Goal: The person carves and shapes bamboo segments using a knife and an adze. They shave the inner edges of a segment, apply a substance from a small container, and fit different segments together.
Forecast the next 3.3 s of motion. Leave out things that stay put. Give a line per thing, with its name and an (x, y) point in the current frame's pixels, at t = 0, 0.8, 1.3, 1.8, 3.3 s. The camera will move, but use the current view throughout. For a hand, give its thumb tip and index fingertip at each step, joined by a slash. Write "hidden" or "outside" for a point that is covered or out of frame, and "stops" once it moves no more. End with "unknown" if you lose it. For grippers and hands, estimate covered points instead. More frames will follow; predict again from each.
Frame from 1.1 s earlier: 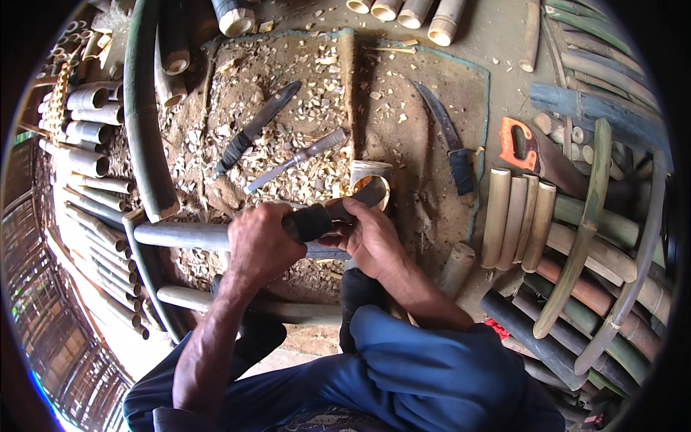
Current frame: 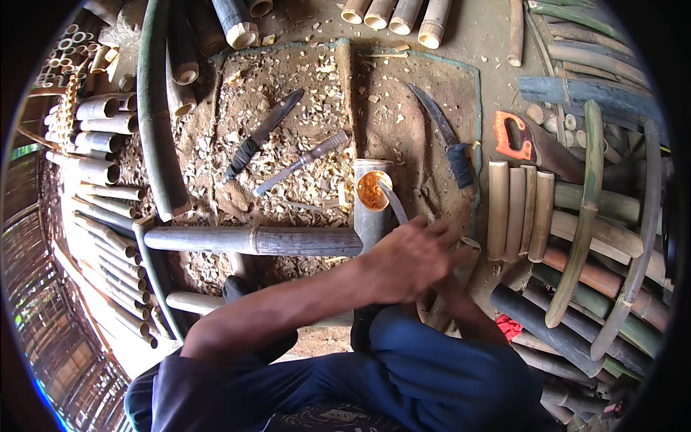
carving knife with black-wrapped handle: (401, 214) (419, 171) (432, 139) hidden hidden
left hand: (419, 273)/(445, 250) (432, 208)/(463, 164) (407, 172)/(388, 119) (436, 229)/(445, 157) (440, 229)/(445, 171)
right hand: (395, 235)/(396, 225) (429, 192)/(428, 176) (387, 166)/(387, 159) (419, 229)/(411, 202) (419, 222)/(415, 206)

